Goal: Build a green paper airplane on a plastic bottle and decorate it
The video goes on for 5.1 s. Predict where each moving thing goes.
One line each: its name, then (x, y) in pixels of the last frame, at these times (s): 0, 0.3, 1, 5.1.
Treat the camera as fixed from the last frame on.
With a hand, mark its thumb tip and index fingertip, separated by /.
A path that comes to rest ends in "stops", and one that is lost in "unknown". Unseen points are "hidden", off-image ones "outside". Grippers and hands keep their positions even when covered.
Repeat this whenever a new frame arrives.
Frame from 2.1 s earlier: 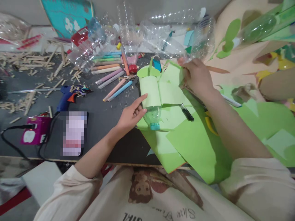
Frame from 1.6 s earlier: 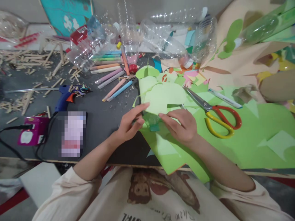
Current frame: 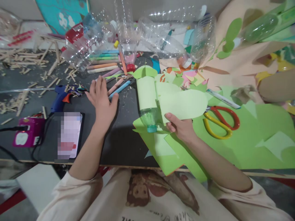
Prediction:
light green rounded paper wing: (183, 106) (189, 106) (189, 108) (189, 105)
blue hot glue gun: (61, 96) (61, 96) (61, 96) (79, 77)
right hand: (164, 113)/(166, 116) (169, 111)/(176, 124) (169, 111)/(175, 125) (171, 108)/(175, 126)

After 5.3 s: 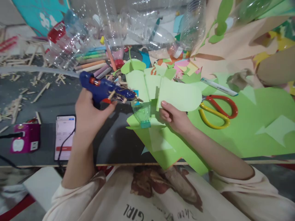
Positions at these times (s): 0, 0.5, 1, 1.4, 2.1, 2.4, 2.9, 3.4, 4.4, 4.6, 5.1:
light green rounded paper wing: (180, 96) (178, 97) (178, 97) (178, 98) (178, 98) (177, 98) (177, 99) (175, 100) (172, 104) stops
blue hot glue gun: (102, 90) (112, 101) (117, 104) (117, 104) (116, 104) (115, 103) (114, 101) (111, 100) (106, 98) (101, 96) (103, 100)
left hand: (113, 101)/(103, 89) (120, 108)/(116, 101) (121, 110)/(116, 106) (121, 110)/(115, 107) (120, 110)/(115, 107) (118, 110)/(113, 109) (116, 109)/(112, 108) (116, 108)/(115, 106) (113, 106)/(112, 99) (114, 103)/(108, 95) (116, 106)/(107, 98)
right hand: (161, 100)/(169, 119) (159, 100)/(168, 121) (159, 102)/(167, 122) (160, 101)/(167, 122) (158, 103)/(169, 123) (158, 103)/(169, 124) (156, 105)/(168, 125) (156, 107)/(168, 125) (151, 113)/(167, 127) (151, 115)/(168, 126) (153, 113)/(167, 126)

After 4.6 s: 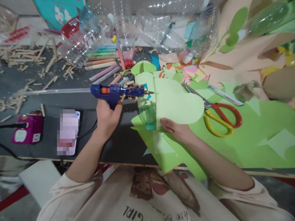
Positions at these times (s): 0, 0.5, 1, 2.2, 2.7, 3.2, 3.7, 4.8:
light green rounded paper wing: (179, 109) (179, 107) (178, 109) hidden (177, 109) (179, 105) (167, 119) (161, 135)
blue hot glue gun: (111, 94) (113, 98) (112, 97) (110, 94) (57, 84) (60, 87) stops
left hand: (120, 101)/(116, 93) (122, 105)/(115, 96) (122, 104)/(116, 95) (118, 102)/(113, 91) (71, 102)/(52, 94) (76, 95)/(54, 93) (168, 125)/(151, 125) (127, 132)/(139, 130)

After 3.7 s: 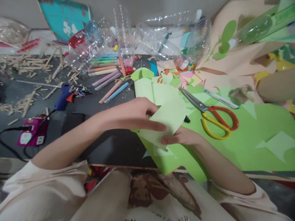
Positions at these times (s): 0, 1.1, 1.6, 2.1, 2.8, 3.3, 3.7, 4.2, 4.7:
plastic bottle airplane with green paper body: (144, 94) (144, 94) (144, 94) (144, 94) (143, 99) (153, 99) (160, 95) (151, 106) (152, 107)
light green rounded paper wing: (165, 122) (159, 137) (138, 119) (108, 90) (103, 97) (110, 101) (104, 98) (112, 101) (118, 103)
left hand: (166, 127)/(150, 127) (127, 133)/(138, 132) (136, 127)/(131, 127) (110, 92)/(105, 92) (109, 97)/(105, 99) (118, 102)/(113, 104) (109, 100)/(111, 99) (116, 100)/(121, 103) (122, 101)/(127, 105)
right hand: (158, 144)/(154, 136) (165, 163)/(159, 157) (173, 149)/(180, 146) (158, 110)/(161, 114) (155, 99)/(156, 101) (165, 102)/(166, 104) (175, 102)/(177, 102) (163, 110)/(162, 113) (165, 108)/(162, 115)

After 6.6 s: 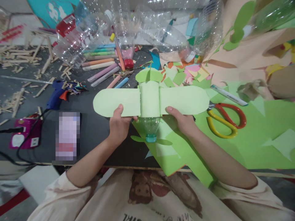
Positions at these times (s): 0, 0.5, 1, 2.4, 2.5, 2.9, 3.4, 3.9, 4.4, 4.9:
left hand: (122, 102)/(127, 105) (122, 102)/(126, 107) (122, 103)/(128, 108) (132, 108)/(131, 113) (131, 108)/(130, 109) (132, 108)/(129, 109) (134, 109)/(130, 113) (138, 110)/(129, 121) unknown
right hand: (165, 108)/(164, 106) (165, 108)/(163, 107) (165, 108)/(163, 107) (160, 113)/(154, 103) (160, 114)/(154, 104) (160, 113)/(154, 110) (159, 114)/(154, 104) (157, 114)/(155, 111) (157, 113)/(154, 118) (157, 113)/(153, 116)

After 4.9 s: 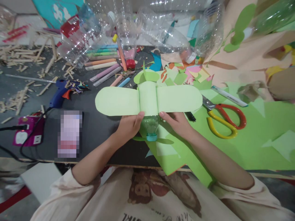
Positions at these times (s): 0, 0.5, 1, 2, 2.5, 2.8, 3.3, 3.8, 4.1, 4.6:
light green rounded paper wing: (118, 101) (123, 98) (144, 97) hidden hidden (129, 105) (132, 105) (132, 107) (132, 108) (129, 103)
left hand: (146, 111)/(135, 127) (144, 112)/(136, 125) (146, 115)/(145, 97) unknown
right hand: (158, 113)/(154, 115) (158, 112)/(158, 119) (159, 116)/(152, 110) (156, 116)/(150, 109) (157, 114)/(157, 118) (162, 111)/(156, 108) (180, 109)/(171, 98) (163, 114)/(156, 99) stops

